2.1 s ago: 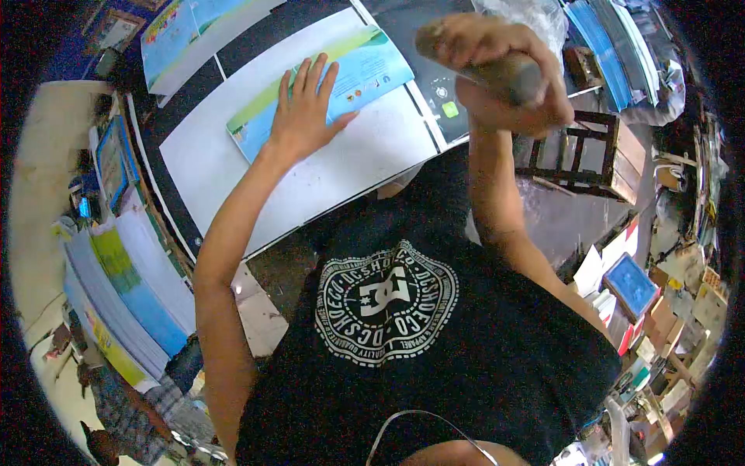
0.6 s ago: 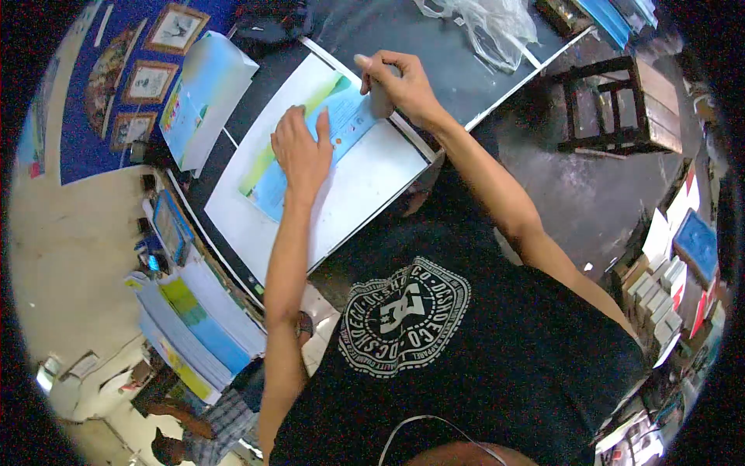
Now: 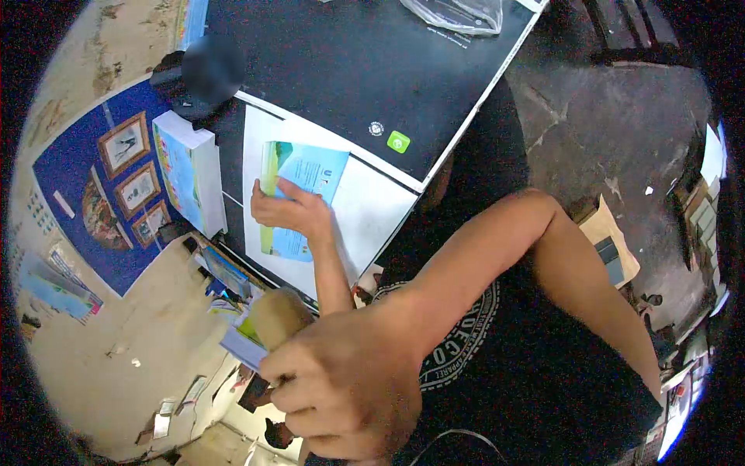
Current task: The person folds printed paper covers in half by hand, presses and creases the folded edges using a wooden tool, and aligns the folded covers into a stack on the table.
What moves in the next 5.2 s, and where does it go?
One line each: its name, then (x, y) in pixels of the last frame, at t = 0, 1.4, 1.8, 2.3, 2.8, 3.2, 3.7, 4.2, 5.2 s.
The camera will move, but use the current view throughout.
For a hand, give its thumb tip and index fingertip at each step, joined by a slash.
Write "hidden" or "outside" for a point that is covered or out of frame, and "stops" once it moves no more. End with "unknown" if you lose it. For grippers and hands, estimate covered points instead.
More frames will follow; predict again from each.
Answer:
stack of folded blue and green paper covers: (300, 198) (294, 193) (293, 192) (290, 193) (284, 194) (277, 193) stops
cylindrical wooden creasing tool: (291, 332) (308, 180) (304, 268) (304, 225) (306, 265) (267, 258) (287, 184) (289, 167) (269, 218)
left hand: (281, 178)/(257, 184) (268, 204)/(256, 198) (270, 204)/(260, 199) (266, 198)/(255, 195) (267, 199)/(252, 198) (266, 199)/(250, 198) (269, 195)/(248, 194) (267, 193)/(248, 188) (272, 197)/(248, 195)
right hand: (349, 456)/(330, 419) (267, 168)/(294, 176) (299, 297)/(300, 272) (286, 243)/(299, 225) (301, 283)/(302, 263) (263, 279)/(270, 257) (269, 198)/(284, 184) (271, 170)/(287, 168) (249, 233)/(270, 216)

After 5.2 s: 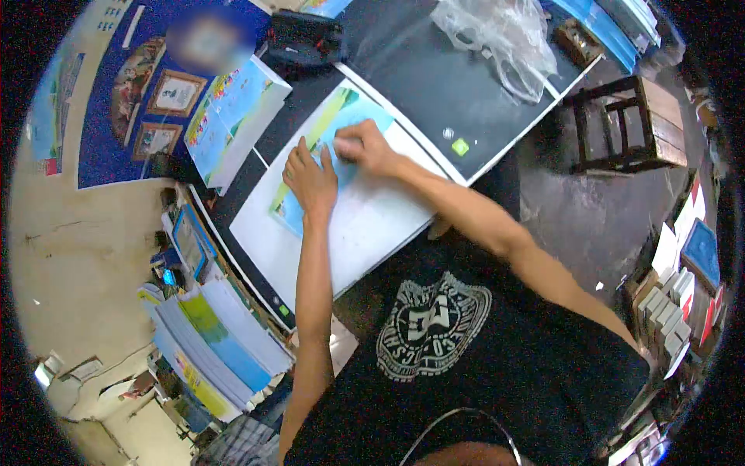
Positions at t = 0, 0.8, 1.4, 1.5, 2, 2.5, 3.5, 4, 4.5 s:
stack of folded blue and green paper covers: (328, 154) (324, 156) (324, 156) (324, 158) (326, 156) (319, 159) (319, 159) (316, 162) (308, 163)
cylindrical wooden creasing tool: (350, 149) (374, 113) (381, 100) (391, 88) (373, 95) (356, 128) (367, 97) (360, 108) (338, 143)
left hand: (326, 157)/(302, 146) (326, 149)/(301, 139) (326, 155)/(301, 146) (324, 150)/(299, 141) (324, 149)/(299, 140) (324, 150)/(297, 141) (322, 151)/(295, 143) (321, 152)/(294, 144) (319, 153)/(286, 144)
right hand: (331, 148)/(343, 155) (363, 97)/(365, 113) (372, 74)/(375, 104) (384, 55)/(376, 88) (354, 79)/(367, 97) (339, 114)/(354, 131) (353, 87)/(360, 100) (349, 98)/(353, 111) (324, 135)/(331, 148)

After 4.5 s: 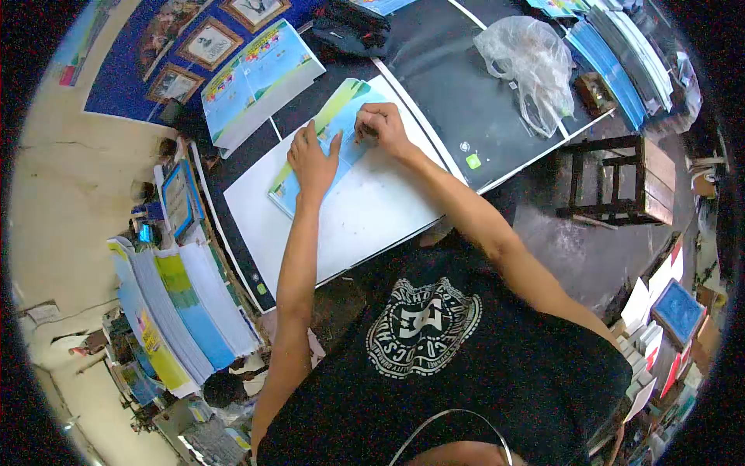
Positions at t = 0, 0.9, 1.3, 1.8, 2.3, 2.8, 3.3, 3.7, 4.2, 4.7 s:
cylindrical wooden creasing tool: (368, 128) (403, 163) (363, 142) (334, 161) (313, 188) (290, 198) (282, 225) (322, 163) (322, 131) (361, 106)
left hand: (341, 136)/(310, 120) (321, 165)/(301, 138) (322, 167)/(308, 140) (311, 156)/(304, 151) (306, 155)/(298, 152) (313, 162)/(308, 152) (308, 157)/(302, 150) (313, 156)/(305, 141) (321, 135)/(292, 124) (320, 133)/(291, 124)
right hand: (358, 117)/(358, 132) (417, 170)/(401, 179) (351, 123)/(353, 147) (320, 146)/(328, 165) (297, 181)/(312, 193) (279, 195)/(295, 206) (271, 236)/(285, 231) (314, 149)/(320, 165) (364, 95)/(324, 137) (380, 75)/(352, 110)

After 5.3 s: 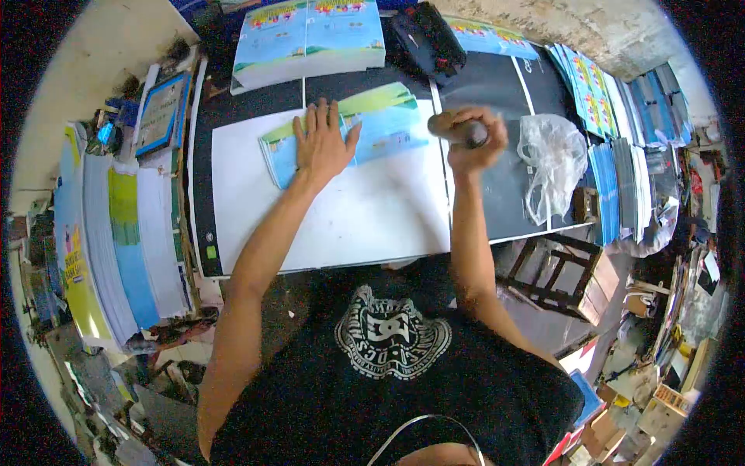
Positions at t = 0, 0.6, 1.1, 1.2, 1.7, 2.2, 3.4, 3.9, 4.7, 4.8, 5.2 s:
stack of folded blue and green paper covers: (347, 133) (344, 133) (344, 132) (345, 131) (347, 129) (344, 121) (344, 124) (331, 128) (329, 129) (326, 126) (338, 120)
cylindrical wooden creasing tool: (459, 129) (460, 131) (419, 138) (369, 146) (375, 147) (334, 159) (431, 139) (358, 151) (282, 180) (288, 186) (287, 183)
left hand: (356, 128)/(331, 102) (356, 128)/(330, 102) (357, 128)/(330, 102) (356, 129)/(330, 102) (296, 126)/(270, 110) (296, 127)/(277, 111) (298, 127)/(285, 115) (299, 138)/(275, 104) (298, 146)/(293, 120) (295, 148)/(292, 125) (297, 144)/(291, 112)
right hand: (500, 123)/(459, 118) (482, 120)/(450, 119) (432, 123)/(404, 137) (377, 130)/(371, 146) (369, 130)/(366, 150) (315, 157)/(321, 162) (442, 123)/(426, 133) (343, 132)/(340, 150) (245, 175)/(258, 190) (259, 177)/(270, 186) (262, 173)/(276, 186)

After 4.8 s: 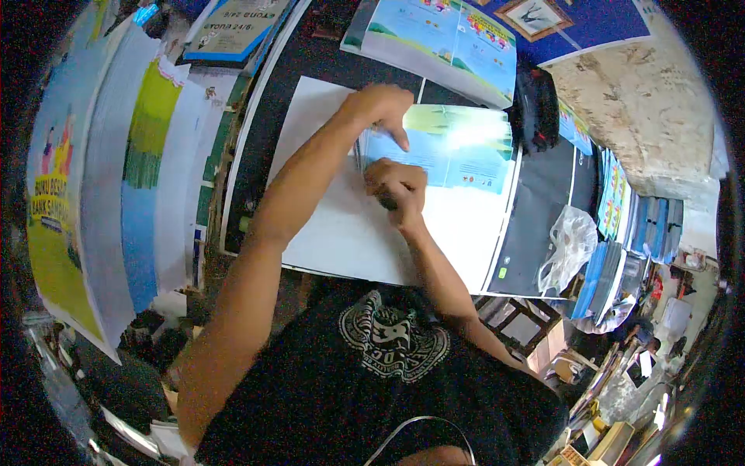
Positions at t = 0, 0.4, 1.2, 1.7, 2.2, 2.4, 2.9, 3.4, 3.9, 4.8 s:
stack of folded blue and green paper covers: (438, 147) (447, 145) (486, 196) (462, 240) (458, 255) (473, 263) (466, 248) (468, 252) (462, 246) (421, 246)
cylindrical wooden creasing tool: (385, 193) (384, 189) (553, 235) stops
left hand: (399, 153)/(396, 122) (400, 148)/(402, 108) (475, 210)/(486, 186) (459, 236)/(476, 197) (429, 276)/(445, 263) (433, 277)/(450, 263) (448, 261)/(483, 231) (459, 256)/(472, 228) (455, 255)/(462, 225) (419, 250)/(409, 240)
right hand: (384, 181)/(379, 191) (388, 179)/(386, 194) (572, 233)/(564, 233) (580, 265)/(586, 262) (524, 315)/(518, 281) (525, 308)/(520, 262) (533, 320)/(539, 270) (571, 288)/(579, 289) (590, 266)/(599, 259) (587, 296)/(587, 288)

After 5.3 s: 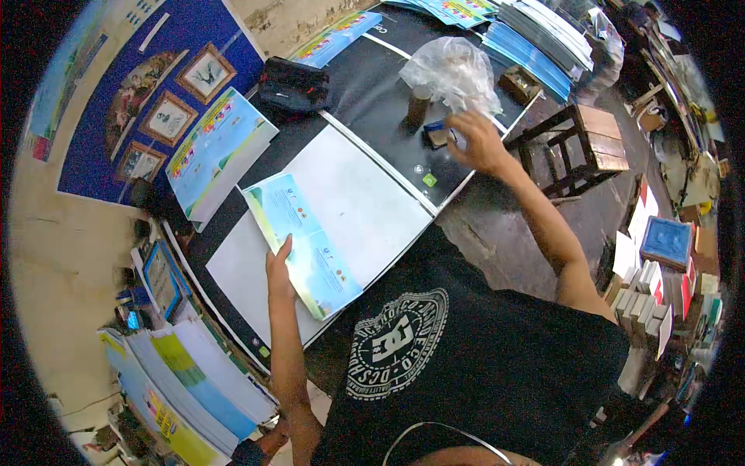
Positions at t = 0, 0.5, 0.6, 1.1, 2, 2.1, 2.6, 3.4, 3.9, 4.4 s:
stack of folded blue and green paper covers: (303, 245) (303, 243) (304, 243) (303, 242) (326, 225) (323, 220) (322, 227) stops
left hand: (291, 238)/(293, 230) (291, 237)/(296, 230) (288, 238)/(291, 233) (291, 237)/(295, 232) (300, 236)/(318, 229) (300, 234)/(316, 223) (284, 247)/(301, 237) (292, 243)/(307, 227) (283, 250)/(297, 238) (290, 243)/(309, 235)
right hand: (454, 142)/(449, 125) (439, 165)/(436, 140) (444, 161)/(444, 139) (427, 165)/(435, 160) (331, 217)/(339, 226) (331, 214)/(339, 222) (341, 211)/(346, 209) (323, 223)/(337, 221) stops

